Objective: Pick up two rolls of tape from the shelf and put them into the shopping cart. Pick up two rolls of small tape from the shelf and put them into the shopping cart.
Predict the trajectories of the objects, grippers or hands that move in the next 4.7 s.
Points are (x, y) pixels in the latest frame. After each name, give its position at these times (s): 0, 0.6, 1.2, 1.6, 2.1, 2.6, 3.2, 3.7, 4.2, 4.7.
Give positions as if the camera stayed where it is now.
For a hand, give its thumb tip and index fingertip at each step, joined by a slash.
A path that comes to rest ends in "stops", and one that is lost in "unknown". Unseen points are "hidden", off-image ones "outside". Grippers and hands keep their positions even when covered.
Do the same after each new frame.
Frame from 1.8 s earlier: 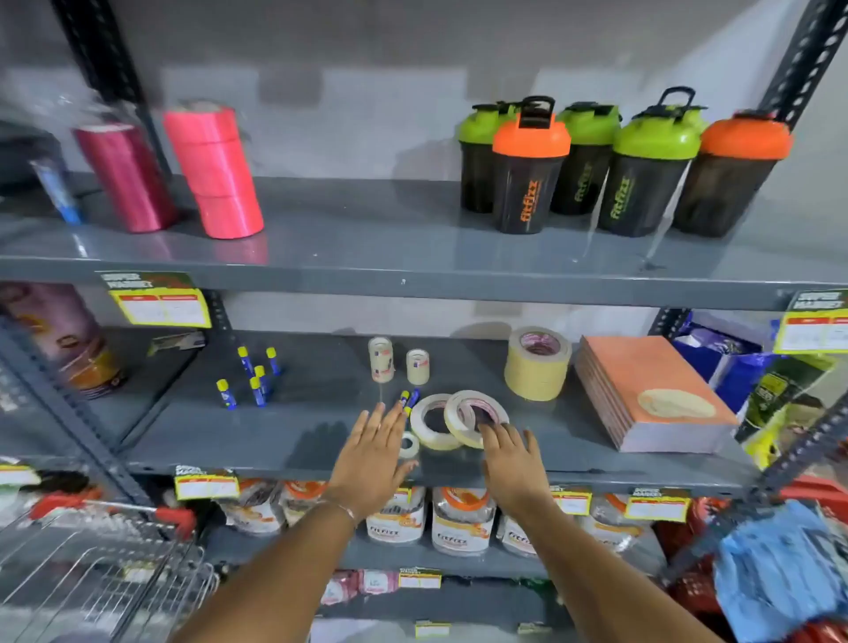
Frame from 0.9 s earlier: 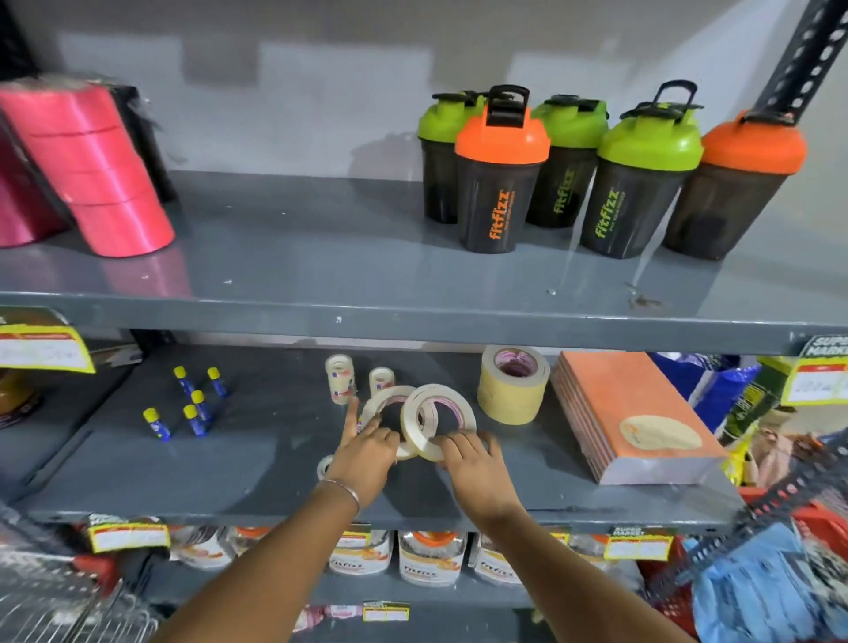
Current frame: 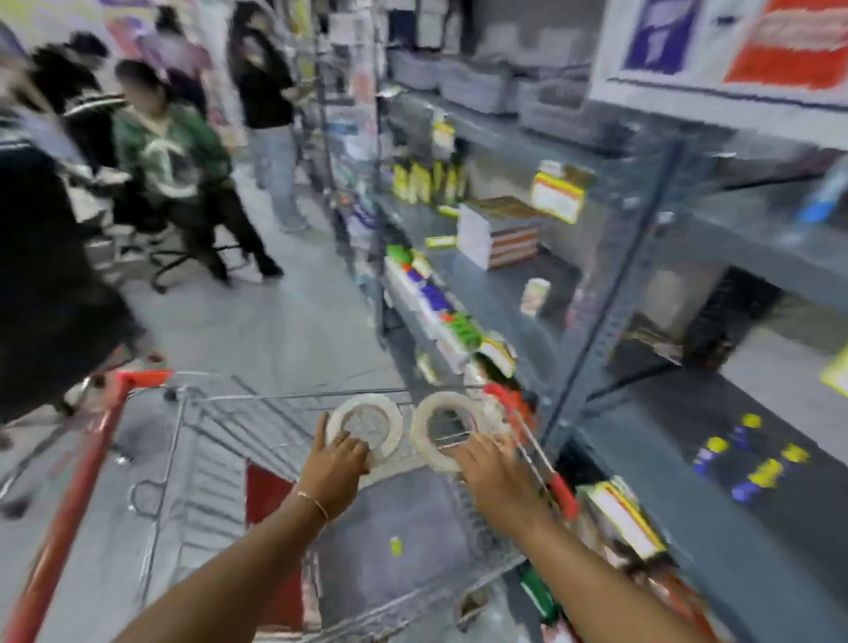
large white masking tape roll: (364, 427) (363, 546) (373, 581) (375, 575) hidden hidden hidden (372, 579) stops
large white masking tape roll: (448, 430) (432, 538) (438, 559) (422, 544) hidden hidden hidden (433, 552) stops
small white tape roll: outside outside outside outside outside outside outside (500, 446) (364, 499) (403, 502)
small white tape roll: outside outside outside outside outside outside outside (549, 473) (404, 487) (426, 507)
left hand: (344, 492)/(347, 479) (364, 562)/(366, 558) (373, 589)/(374, 581) (390, 531)/(391, 524) (630, 516)/(647, 488) outside outside (509, 465)/(503, 433) (373, 508)/(367, 491) (397, 509)/(400, 499)
right hand: (477, 488)/(453, 465) (419, 536)/(419, 530) (426, 552)/(423, 556) (424, 515)/(422, 514) (685, 585)/(689, 541) outside outside (543, 493)/(553, 447) (402, 494)/(403, 470) (429, 507)/(430, 503)

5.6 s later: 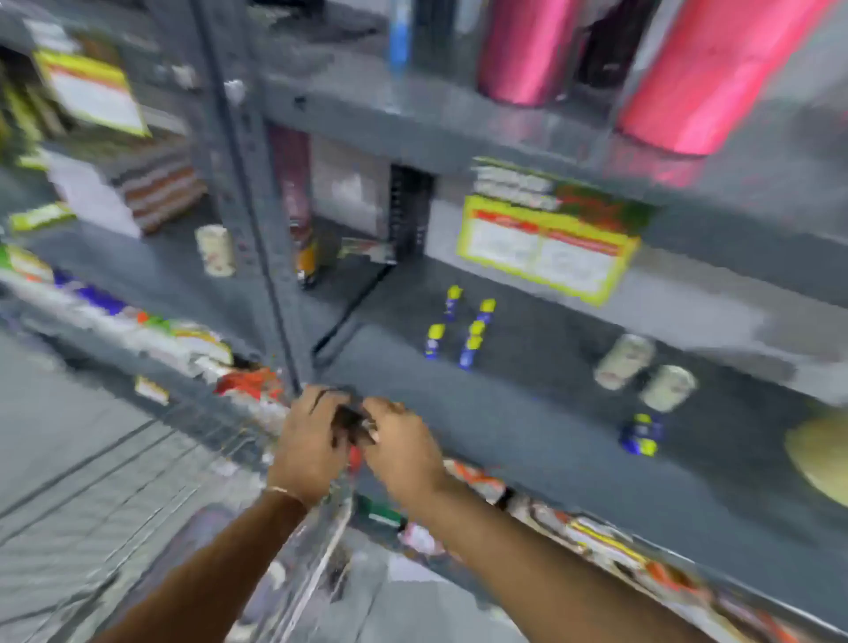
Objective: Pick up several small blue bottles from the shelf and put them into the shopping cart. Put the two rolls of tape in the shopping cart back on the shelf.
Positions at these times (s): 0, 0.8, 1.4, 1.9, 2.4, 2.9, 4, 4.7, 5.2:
large white masking tape roll: outside outside outside outside outside outside outside (140, 560) (534, 478)
large white masking tape roll: (249, 596) (249, 596) (249, 596) (249, 596) (249, 596) (249, 596) (247, 597) (261, 500) (645, 480)
small blue bottle with yellow cap: (635, 431) (647, 425) (473, 397) (54, 638) outside outside outside outside hidden
small blue bottle with yellow cap: (649, 437) (651, 441) (485, 410) (128, 584) outside outside outside outside hidden
left hand: (339, 429)/(350, 405) (646, 429)/(639, 433) (480, 417)/(479, 404) (71, 636)/outside outside outside outside (111, 543)/(103, 557) (489, 445)/(482, 446)
right hand: (358, 426)/(360, 411) (667, 434)/(672, 437) (488, 417)/(486, 411) (122, 594)/(115, 585) outside outside (237, 565)/(221, 567) (272, 478)/(274, 458) (692, 482)/(704, 477)

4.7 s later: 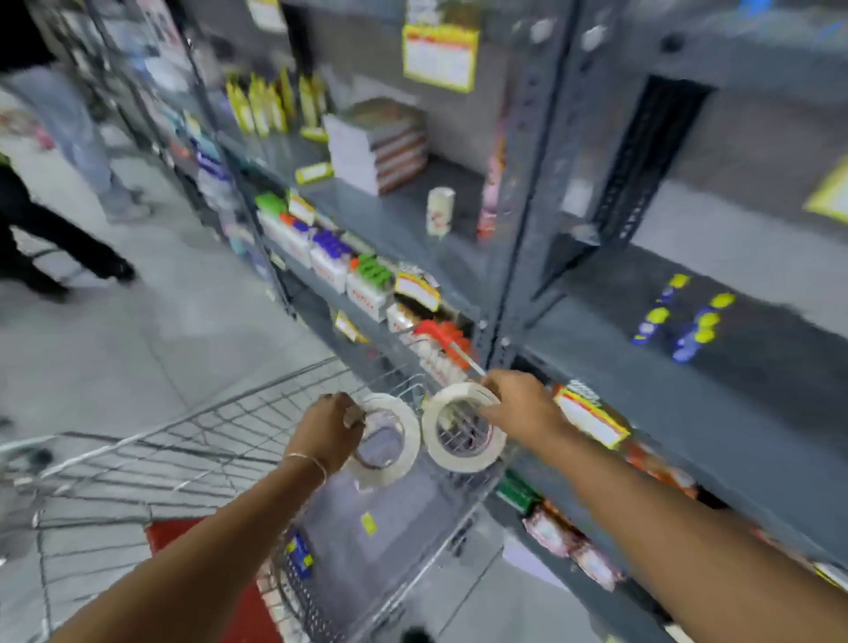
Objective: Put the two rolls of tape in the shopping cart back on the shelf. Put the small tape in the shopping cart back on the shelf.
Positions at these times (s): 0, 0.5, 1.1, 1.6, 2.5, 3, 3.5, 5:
large white masking tape roll: (380, 439) (776, 445) outside outside outside outside outside outside
large white masking tape roll: (464, 427) outside outside outside outside stops
left hand: (359, 420)/(353, 428) (777, 429)/(763, 429) outside outside outside outside outside (362, 485)/(354, 479)
right hand: (480, 410)/(481, 395) outside outside outside outside outside outside (385, 464)/(383, 461)

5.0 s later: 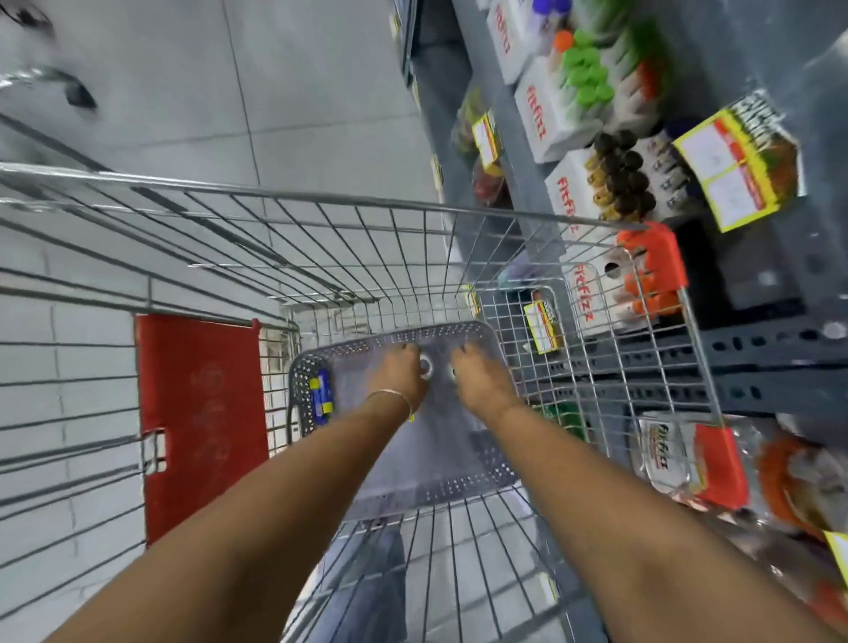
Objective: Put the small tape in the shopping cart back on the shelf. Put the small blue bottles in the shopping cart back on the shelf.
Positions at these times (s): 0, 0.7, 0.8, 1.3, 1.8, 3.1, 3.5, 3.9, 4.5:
small white tape roll: (423, 366) (440, 351) (460, 351) outside outside outside outside stops
small white tape roll: (454, 370) (475, 359) (497, 362) outside outside outside outside stops
left hand: (425, 377)/(418, 361) (446, 368)/(438, 337) (472, 375)/(462, 337) outside unknown
right hand: (462, 366)/(458, 357) (491, 368)/(489, 340) (510, 382)/(512, 347) outside outside outside outside (598, 450)/(608, 358) (357, 409)/(355, 405)

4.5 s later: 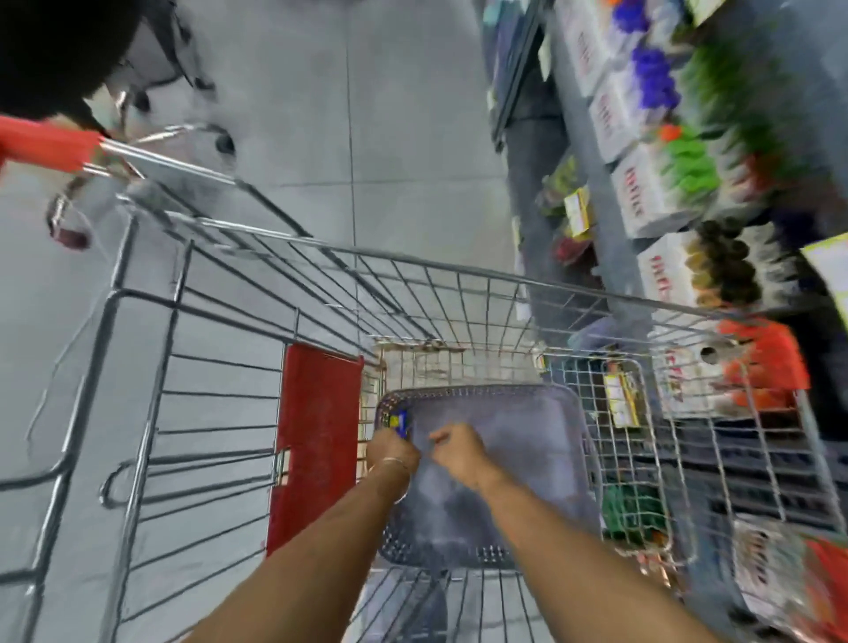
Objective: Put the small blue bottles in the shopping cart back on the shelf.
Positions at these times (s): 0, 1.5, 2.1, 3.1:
small blue bottle with yellow cap: (394, 423) outside outside outside
small blue bottle with yellow cap: (404, 422) outside outside outside
left hand: (406, 450)/(396, 447) outside outside outside
right hand: (434, 454)/(432, 450) outside unknown

